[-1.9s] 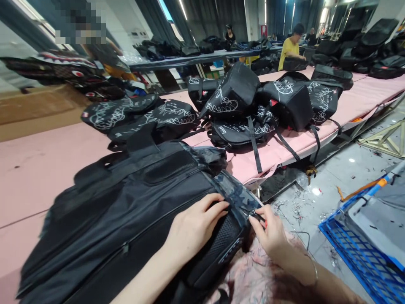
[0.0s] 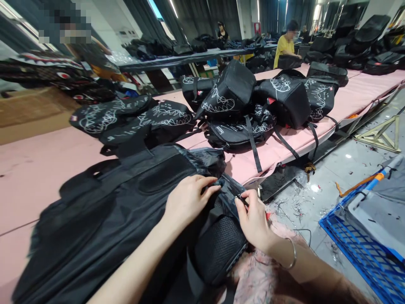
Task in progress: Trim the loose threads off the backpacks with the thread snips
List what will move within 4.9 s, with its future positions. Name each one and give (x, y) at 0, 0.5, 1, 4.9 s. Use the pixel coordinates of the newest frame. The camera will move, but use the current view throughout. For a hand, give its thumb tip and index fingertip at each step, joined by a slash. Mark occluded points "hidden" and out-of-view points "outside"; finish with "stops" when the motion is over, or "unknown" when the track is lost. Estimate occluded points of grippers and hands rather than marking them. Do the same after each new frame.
camouflage backpack with black back panel: (133, 221) (141, 216) (136, 227) (196, 169)
left hand: (219, 187)/(217, 184) (224, 183)/(221, 189) (223, 183)/(223, 190) (263, 221)/(270, 220)

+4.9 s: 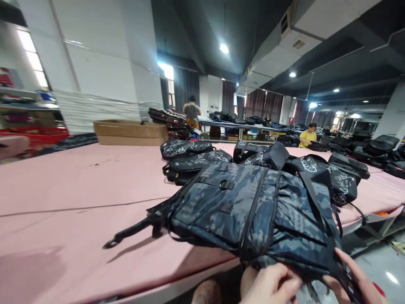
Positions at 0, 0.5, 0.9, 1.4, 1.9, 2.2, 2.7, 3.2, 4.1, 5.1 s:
camouflage backpack with black back panel: (253, 213) (262, 212) (252, 212) (261, 214) (262, 216) (263, 218) (265, 215) (263, 217) (264, 215) (266, 204)
red-handled thread snips: hidden (350, 233) (321, 188) (272, 182) (268, 191) (267, 194) (276, 193) (274, 188) (277, 187) (273, 213)
left hand: (300, 286)/(302, 294) (190, 207)/(187, 215) (190, 219)/(187, 210) (230, 193)/(232, 189) (241, 184)/(239, 189) (237, 180)/(234, 187) (238, 180)/(234, 195) (247, 189)/(246, 194) (257, 202)/(254, 208) (251, 197)/(246, 208)

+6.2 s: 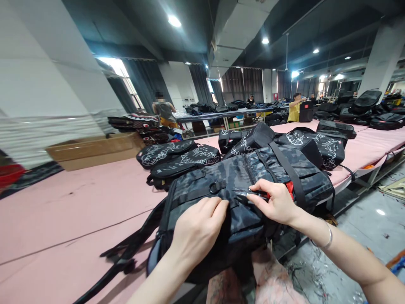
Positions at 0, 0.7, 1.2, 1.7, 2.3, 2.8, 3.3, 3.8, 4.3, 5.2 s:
camouflage backpack with black back panel: (240, 203) (242, 198) (242, 206) (247, 203) (248, 255) (245, 240) (246, 235) (244, 232) stops
red-handled thread snips: (256, 195) (244, 203) (256, 191) (257, 185) (255, 172) (217, 192) (219, 205) (212, 212) (212, 211) (216, 204)
left hand: (223, 208)/(227, 205) (213, 212)/(215, 212) (172, 179)/(179, 171) (209, 276)/(204, 261) (181, 250)/(194, 250) (172, 220)/(175, 213) (167, 204)/(177, 208) (184, 213)/(186, 216) (186, 216)/(189, 222) (188, 218)/(187, 230)
right hand: (248, 197)/(250, 195) (237, 209)/(241, 205) (247, 195)/(248, 192) (248, 186)/(249, 183) (254, 177)/(254, 174) (202, 193)/(205, 197) (210, 204)/(207, 206) (206, 214)/(203, 209) (209, 212)/(204, 206) (212, 204)/(210, 202)

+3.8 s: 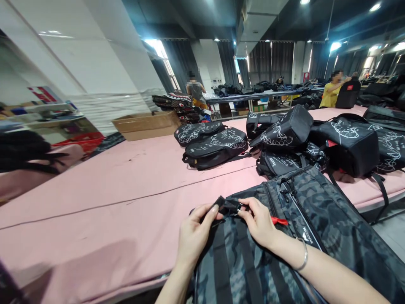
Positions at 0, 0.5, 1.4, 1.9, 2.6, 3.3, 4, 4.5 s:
red-handled thread snips: (248, 209) (248, 208) (254, 202) (245, 211) (246, 206) (250, 216) (245, 212) (254, 203)
left hand: (219, 207)/(221, 209) (222, 212)/(224, 217) (224, 214)/(223, 227) (224, 215)/(224, 225) (225, 218)/(229, 216) (230, 219)/(230, 219) (221, 212)/(219, 214) (213, 211)/(212, 212)
right hand: (242, 211)/(238, 204) (246, 209)/(240, 201) (250, 202)/(247, 198) (245, 213)/(239, 208) (248, 208)/(242, 207) (237, 214)/(239, 219) (245, 214)/(240, 209) (252, 205)/(248, 202)

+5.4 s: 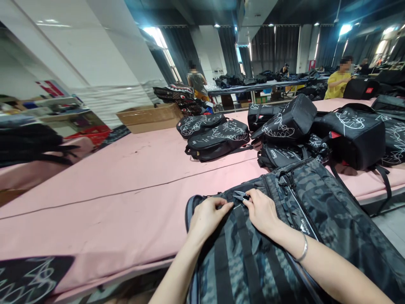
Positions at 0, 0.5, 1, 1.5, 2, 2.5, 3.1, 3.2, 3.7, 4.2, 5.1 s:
camouflage backpack with black back panel: (285, 236) (286, 236) (287, 237) (287, 236) (287, 235) (285, 250) (283, 256) (282, 258) (284, 261) (291, 275) (289, 277)
red-handled thread snips: (244, 198) (242, 200) (242, 201) (239, 201) (253, 193) (256, 189) outside outside outside outside outside
left hand: (231, 203)/(227, 208) (229, 202)/(228, 208) (230, 203)/(230, 207) (231, 204)/(232, 208) (218, 196)/(218, 199) (238, 221)/(238, 219) outside outside outside outside outside
right hand: (247, 200)/(246, 197) (245, 204)/(243, 200) (244, 205)/(242, 201) (242, 204)/(241, 201) (249, 194)/(248, 190) (251, 188)/(252, 188) outside outside outside outside outside

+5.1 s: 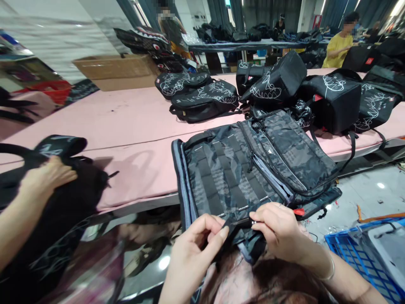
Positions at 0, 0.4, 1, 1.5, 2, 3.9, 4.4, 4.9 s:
red-handled thread snips: (257, 222) (238, 223) (241, 219) (242, 220) (292, 202) (282, 200) (303, 199) (309, 206)
left hand: (229, 229)/(220, 240) (219, 231)/(224, 224) (220, 228)/(218, 222) (224, 231)/(222, 228) (239, 241)/(249, 229) (261, 194)/(263, 201) unknown
right hand: (258, 226)/(250, 224) (216, 238)/(223, 232) (240, 222)/(235, 214) (241, 221)/(235, 218) (284, 205)/(283, 195) (280, 200)/(277, 199) (298, 201)/(295, 193) (304, 207)/(298, 198)

